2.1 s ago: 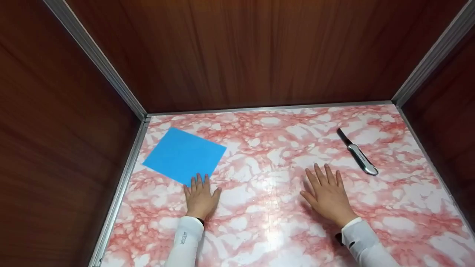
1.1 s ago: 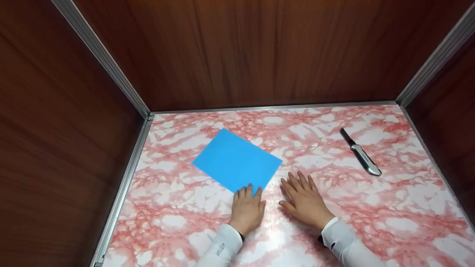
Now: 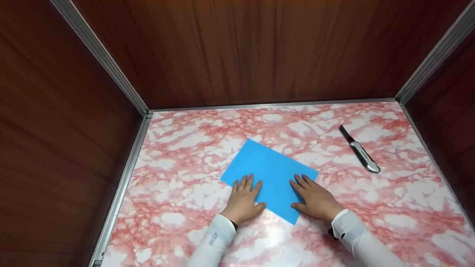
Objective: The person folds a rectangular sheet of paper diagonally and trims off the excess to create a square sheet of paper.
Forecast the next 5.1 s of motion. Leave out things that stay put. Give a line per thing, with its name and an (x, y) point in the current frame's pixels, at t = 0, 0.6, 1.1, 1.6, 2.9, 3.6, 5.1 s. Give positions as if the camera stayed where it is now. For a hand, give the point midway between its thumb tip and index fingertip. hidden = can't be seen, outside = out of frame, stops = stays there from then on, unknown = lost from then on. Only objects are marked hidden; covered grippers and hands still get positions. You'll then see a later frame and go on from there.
right hand: (295, 190) (302, 203) (302, 207) (301, 206) (302, 198) (316, 184) (313, 177)

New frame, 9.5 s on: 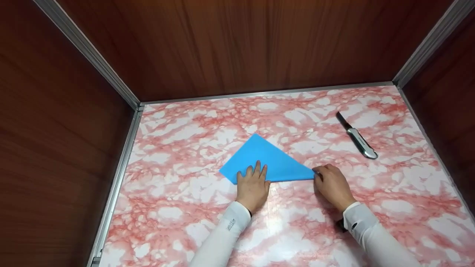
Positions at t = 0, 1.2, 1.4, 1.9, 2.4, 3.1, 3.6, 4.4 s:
left hand: (273, 171) (276, 174) (276, 174) (275, 174) (281, 187) (280, 187) unknown
right hand: (317, 170) (279, 183) (280, 184) (279, 185) (281, 184) (280, 184) (278, 186) (275, 187)

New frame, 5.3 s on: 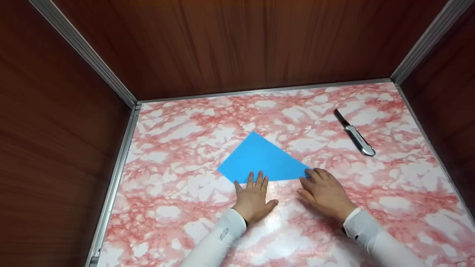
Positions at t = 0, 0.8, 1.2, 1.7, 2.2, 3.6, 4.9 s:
blue sheet of paper: (260, 160) (261, 160) (261, 160) (262, 159) (265, 159) (275, 161) (274, 163)
right hand: (303, 182) (326, 178) (307, 177) (300, 185) (298, 187) (285, 206) (296, 176)

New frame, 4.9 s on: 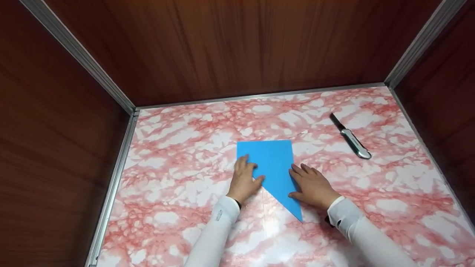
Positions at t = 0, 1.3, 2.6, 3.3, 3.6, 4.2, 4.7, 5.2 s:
blue sheet of paper: (272, 168) (270, 161) (272, 159) (276, 154) (277, 155) (279, 160) (285, 172) (285, 172)
left hand: (264, 169) (244, 149) (235, 159) (242, 152) stops
right hand: (293, 180) (296, 151) (299, 153) (304, 145) stops

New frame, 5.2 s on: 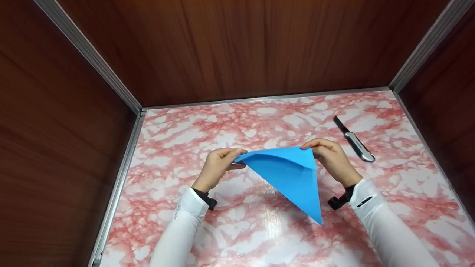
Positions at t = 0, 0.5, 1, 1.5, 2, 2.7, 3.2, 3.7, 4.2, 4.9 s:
blue sheet of paper: (288, 172) (284, 172) (280, 171) (277, 170) (278, 169) (279, 171) (275, 175) (273, 179) (274, 178) (272, 174)
left hand: (247, 150) (249, 151) (248, 151) (247, 152) (246, 149) (247, 150) (253, 158) (281, 155) stops
right hand: (310, 145) (305, 148) (304, 145) (303, 152) (304, 151) (303, 150) (296, 153) (286, 154) (287, 155) (289, 165)

